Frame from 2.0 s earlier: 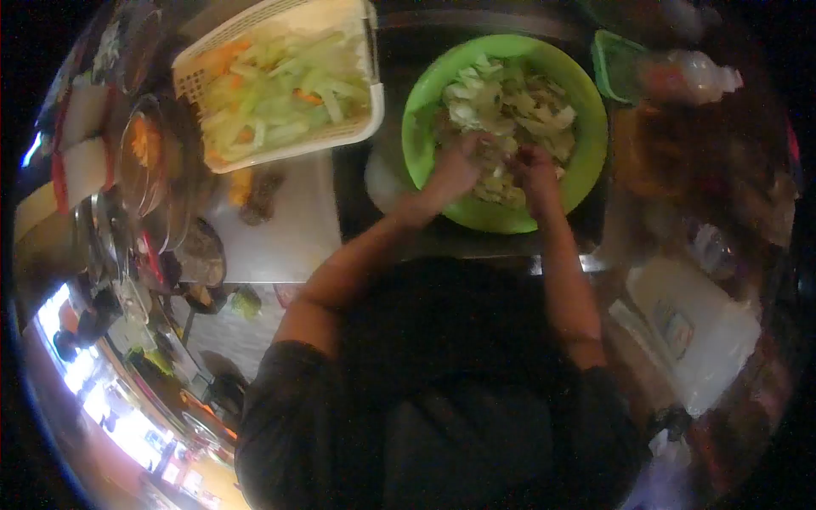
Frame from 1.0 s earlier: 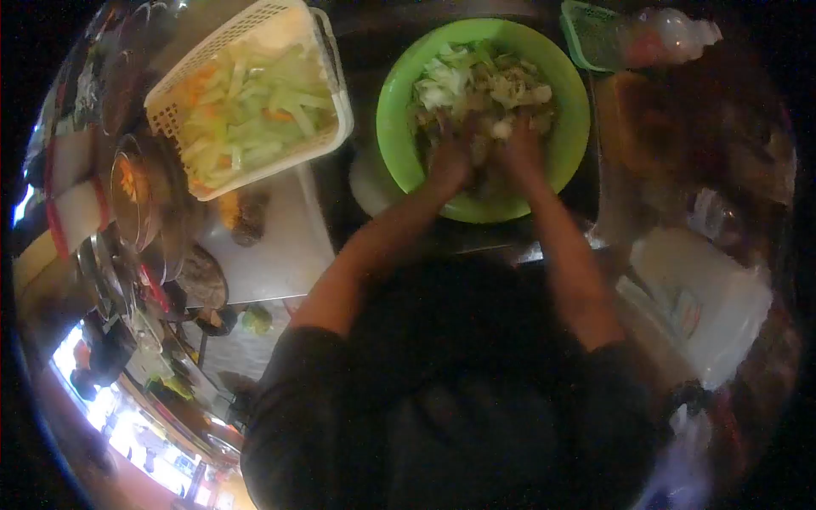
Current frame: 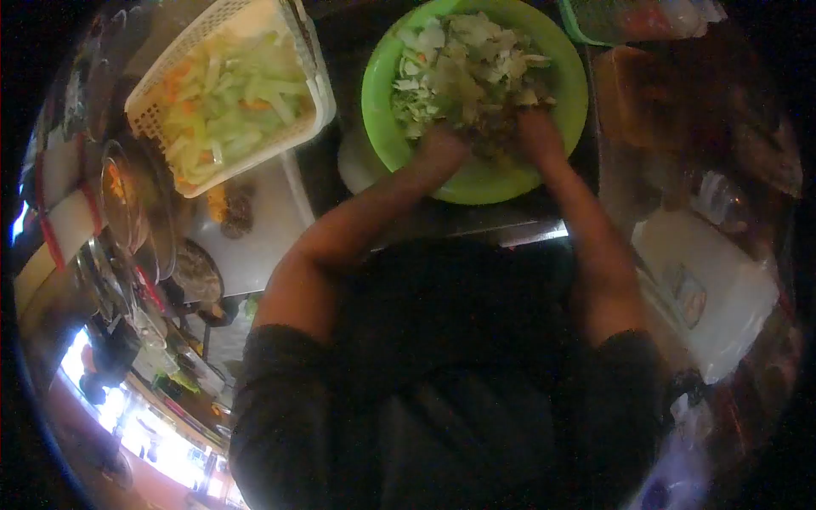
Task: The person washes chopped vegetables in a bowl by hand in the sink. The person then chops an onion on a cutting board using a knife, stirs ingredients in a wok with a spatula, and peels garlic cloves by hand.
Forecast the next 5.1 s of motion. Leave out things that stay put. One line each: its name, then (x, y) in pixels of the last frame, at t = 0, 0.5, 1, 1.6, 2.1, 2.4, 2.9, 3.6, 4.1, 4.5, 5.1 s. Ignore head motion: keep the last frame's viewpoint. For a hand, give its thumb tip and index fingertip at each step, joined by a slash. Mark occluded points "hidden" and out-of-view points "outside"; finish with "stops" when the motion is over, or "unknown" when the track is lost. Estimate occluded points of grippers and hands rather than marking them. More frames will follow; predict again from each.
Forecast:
chopped leafy vegetables: (472, 83) (468, 81) (471, 88) (464, 92) (463, 90) (468, 92) (465, 84) (466, 92) (464, 101) (464, 100) (470, 93)
pale green vegetable stick: hidden hidden hidden (442, 178) (425, 191) (293, 147) hidden hidden hidden hidden hidden
left hand: (461, 156)/(466, 143) (476, 160)/(471, 151) (478, 162)/(476, 147) (454, 169)/(454, 150) (438, 168)/(445, 148) (292, 146)/(291, 123) (480, 127)/(487, 114) (443, 174)/(456, 161) (314, 123)/(303, 92) (329, 98)/(307, 77) (463, 172)/(465, 168)
right hand: (515, 132)/(518, 118) (483, 144)/(488, 136) (486, 148)/(484, 144) (473, 107)/(478, 96) (467, 147)/(468, 141) (456, 154)/(452, 139) (474, 171)/(477, 157) (435, 192)/(437, 176) (461, 118)/(461, 105) (472, 109)/(478, 102) (514, 120)/(522, 105)

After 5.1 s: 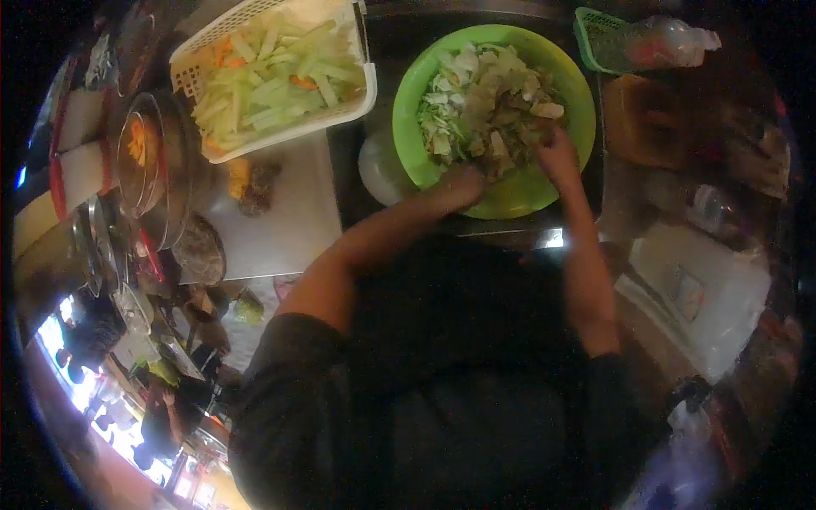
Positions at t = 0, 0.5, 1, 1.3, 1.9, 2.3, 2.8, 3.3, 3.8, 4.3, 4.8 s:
chopped leafy vegetables: (492, 108) (491, 108) (484, 107) (473, 114) (473, 114) (473, 114) (473, 114) (473, 114) (473, 114) (473, 114) hidden
black-handled kitchen knife: hidden hidden hidden hidden (145, 225) (145, 225) (151, 233) (158, 242) (166, 253) (168, 245) (169, 240)
left hand: (477, 183)/(478, 180) (468, 196)/(469, 192) (463, 165)/(467, 142) (413, 201)/(414, 180) (299, 358)/(301, 349) (255, 366)/(257, 362) (153, 313)/(149, 305) (137, 265)/(134, 257) (143, 312)/(136, 301) (152, 313)/(138, 298) (151, 308)/(140, 289)
right hand: (531, 135)/(538, 123) (513, 163)/(524, 160) (513, 147)/(518, 138) (320, 59)/(319, 32) (228, 310)/(225, 304) (209, 316)/(207, 309) (155, 290)/(149, 281) (148, 268)/(139, 260) (141, 277)/(140, 273) (142, 270)/(141, 270) (141, 269)/(141, 268)

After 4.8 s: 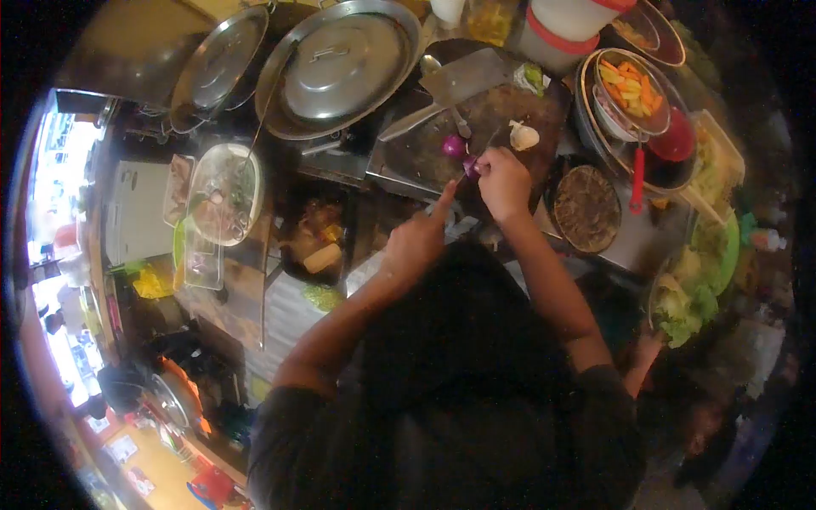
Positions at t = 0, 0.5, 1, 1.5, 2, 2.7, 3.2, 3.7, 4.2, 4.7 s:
black-handled kitchen knife: (468, 166) (477, 149) (474, 150) (469, 158) (475, 150) (475, 156) (443, 169) (459, 166) (464, 162) (401, 157)
left hand: (433, 229)/(450, 186) (445, 211)/(459, 169) (451, 208)/(462, 164) (445, 223)/(457, 181) (454, 208)/(466, 167) (456, 211)/(465, 170) (417, 226)/(421, 192) (436, 229)/(449, 186) (442, 220)/(449, 179) (393, 209)/(382, 177)
right hand: (484, 166)/(485, 165) (486, 166)/(485, 166) (490, 165)/(490, 165) (488, 172)/(489, 170) (491, 171)/(490, 168) (490, 173)/(488, 165) (477, 181)/(484, 157) (482, 176)/(484, 163) (479, 173)/(484, 161) (448, 155)/(452, 137)

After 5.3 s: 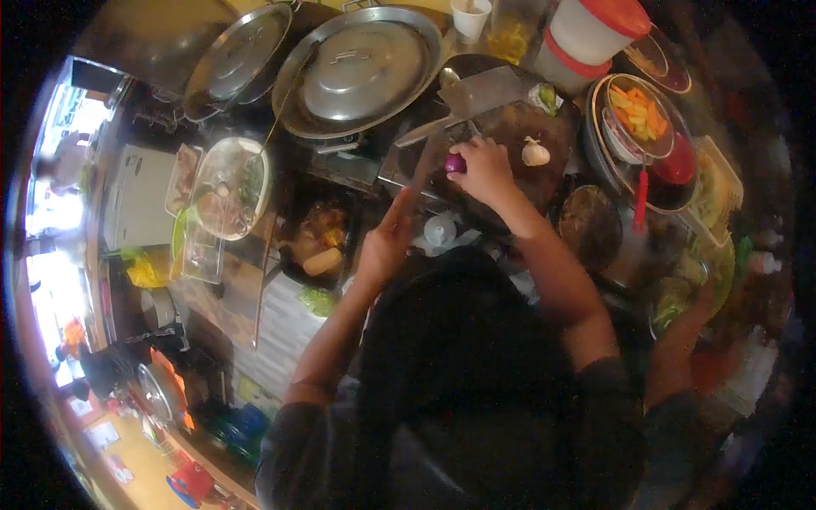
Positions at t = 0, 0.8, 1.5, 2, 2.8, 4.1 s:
black-handled kitchen knife: (420, 175) (408, 180) (482, 204) (496, 197) (502, 200) (480, 192)
red onion half: hidden (494, 175) (506, 197) (506, 193) (508, 193) (497, 183)
red onion half: (455, 164) (455, 169) (480, 176) stops
left hand: (409, 225)/(408, 194) (400, 226)/(394, 198) (435, 258)/(457, 217) (452, 252)/(478, 211) (457, 243)/(486, 205) (442, 246)/(463, 202)
right hand: (455, 174)/(458, 151) (443, 192)/(440, 173) (512, 207)/(514, 200) (509, 198)/(514, 197) (517, 197)/(520, 199) (500, 191)/(507, 177)

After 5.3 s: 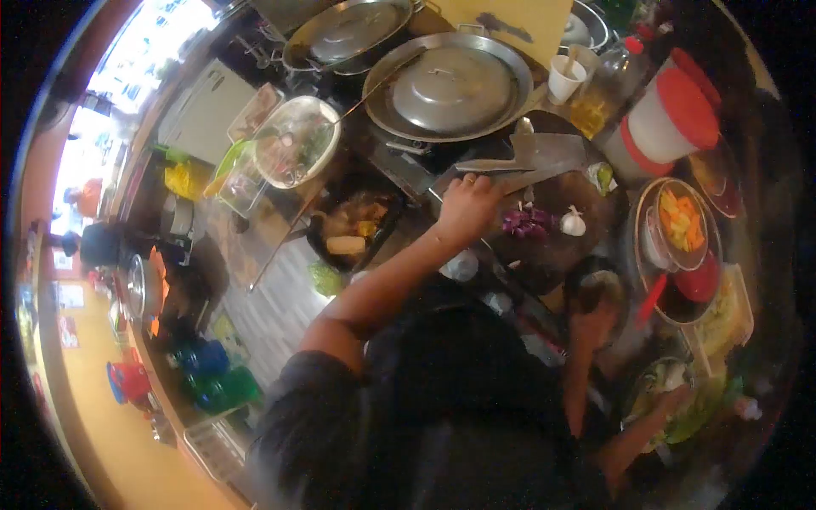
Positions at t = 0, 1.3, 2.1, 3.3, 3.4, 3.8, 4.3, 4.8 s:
round brown pot holder: (595, 291) (508, 63) (338, 23) (324, 10) (326, 7) outside outside outside
domed metal wok lid: (353, 28) (353, 28) (345, 33) (323, 21) (324, 21) (350, 6) (352, 10) (342, 11)
slotted metal spatula: hidden (325, 69) (310, 61) (261, 84) (261, 82) (264, 65) (309, 52) (310, 58)
left hand: (490, 200)/(504, 182) (313, 94)/(310, 96) (315, 62)/(319, 75) (266, 118)/(271, 118) (267, 123)/(270, 123) (249, 94)/(250, 93) (299, 70)/(299, 72) (304, 81)/(302, 81)
right hand: (578, 300)/(609, 292) (509, 56)/(540, 55) (346, 22)/(343, 17) (332, 3)/outside outside outside outside outside

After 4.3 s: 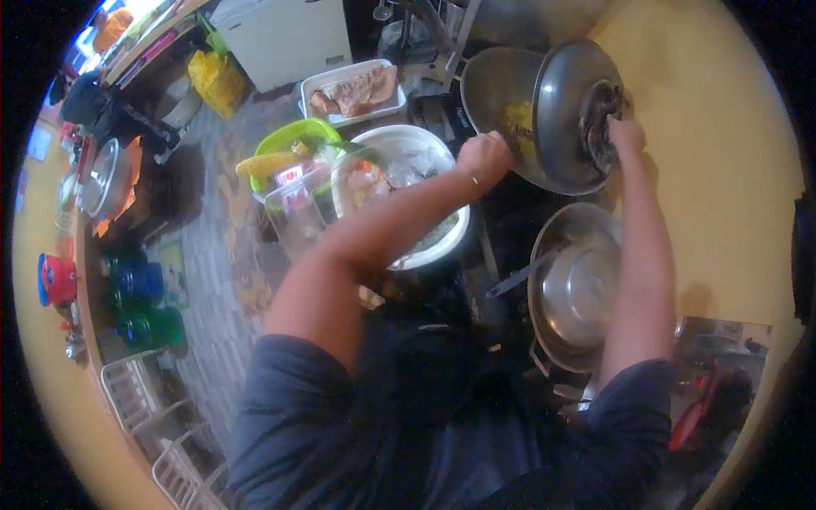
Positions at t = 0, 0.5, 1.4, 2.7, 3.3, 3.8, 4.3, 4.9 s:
round brown pot holder: (602, 126) (600, 126) (590, 116) (622, 273) (610, 281) (608, 290) stops
domed metal wok lid: (578, 117) (574, 114) (560, 110) (596, 271) (582, 285) stops
slotted metal spatula: (515, 135) (499, 129) (460, 142) (476, 243) (492, 329) (563, 407) (565, 417) (566, 414)
left hand: (495, 159)/(490, 156) (477, 159)/(473, 154) (434, 181)/(440, 183) (430, 303)/(435, 299) (431, 392)/(435, 387) (499, 433)/(494, 431) (505, 443)/(501, 444) (503, 446)/(499, 445)
right hand: (610, 116)/(620, 130) (605, 114)/(619, 122) (597, 107)/(606, 107) (626, 272)/(633, 269) (612, 276)/(621, 266) (567, 444)/(585, 443) (556, 424)/(570, 423) (561, 423)/(564, 426)

